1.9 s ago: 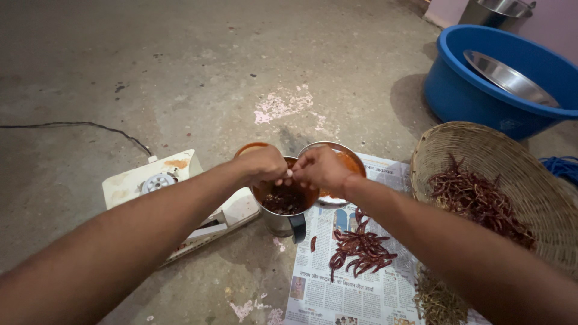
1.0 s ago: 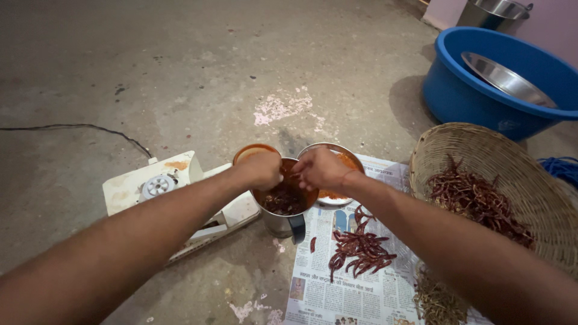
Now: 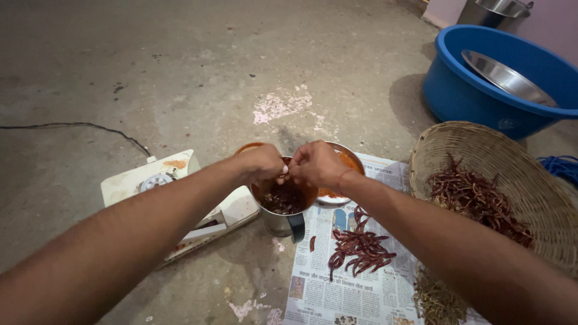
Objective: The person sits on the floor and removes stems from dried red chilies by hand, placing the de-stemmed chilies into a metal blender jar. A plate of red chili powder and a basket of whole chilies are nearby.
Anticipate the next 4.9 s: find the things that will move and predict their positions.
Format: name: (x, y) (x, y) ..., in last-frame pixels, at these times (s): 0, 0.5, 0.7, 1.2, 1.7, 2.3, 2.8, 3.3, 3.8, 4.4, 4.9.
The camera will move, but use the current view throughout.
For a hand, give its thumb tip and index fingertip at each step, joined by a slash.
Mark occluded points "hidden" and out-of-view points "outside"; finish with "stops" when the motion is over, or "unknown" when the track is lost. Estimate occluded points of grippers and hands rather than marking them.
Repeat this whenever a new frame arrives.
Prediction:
left hand: (285, 171)/(282, 180) (281, 175)/(280, 183) (283, 179)/(276, 177) (282, 177)/(280, 175) (291, 178)/(287, 182) (289, 172)/(286, 176) (286, 172)/(285, 172) (278, 183)/(282, 183) (272, 188)/(273, 188) (282, 180)/(286, 168) (294, 164)/(293, 167)
right hand: (293, 171)/(293, 171) (288, 179)/(286, 178) (292, 183)/(291, 182) (295, 183)/(297, 182) (295, 167)/(295, 169) (299, 168)/(298, 164) (299, 176)/(298, 177) (303, 184)/(297, 185) (307, 191)/(302, 190) (299, 180)/(302, 181) (302, 170)/(300, 175)

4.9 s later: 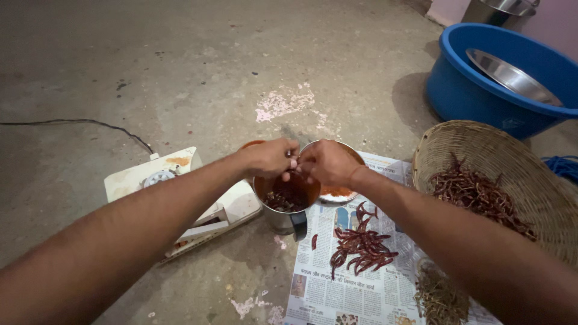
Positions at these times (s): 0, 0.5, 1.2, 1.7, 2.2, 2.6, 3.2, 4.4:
handful of dried red chilies: (297, 161) (297, 162) (294, 168) (295, 167) (293, 170) (294, 171) (291, 172) (295, 172)
left hand: (297, 163)/(295, 165) (293, 158)/(295, 160) (289, 168)/(290, 167) (286, 167)/(289, 173) (286, 177)/(289, 176) (282, 177)/(287, 177) (285, 174)/(282, 176) (282, 180)/(288, 177)
right hand: (305, 168)/(303, 173) (298, 164)/(297, 172) (296, 179)/(294, 175) (299, 172)/(298, 174) (300, 180)/(298, 178) stops

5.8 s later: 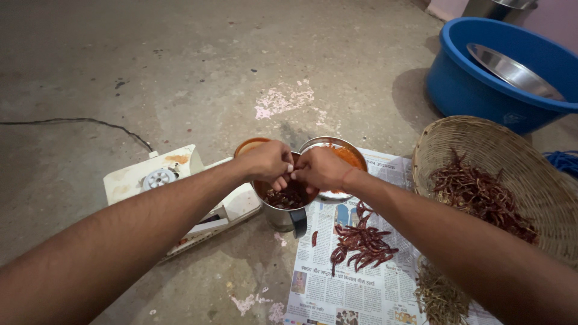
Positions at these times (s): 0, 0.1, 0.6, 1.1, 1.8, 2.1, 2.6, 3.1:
left hand: (290, 166)/(291, 170) (288, 165)/(290, 169) (289, 164)/(288, 171) (283, 170)/(285, 168) (289, 167)/(289, 170) (287, 168)/(285, 173) (285, 169)/(288, 171) (285, 185)/(282, 177)

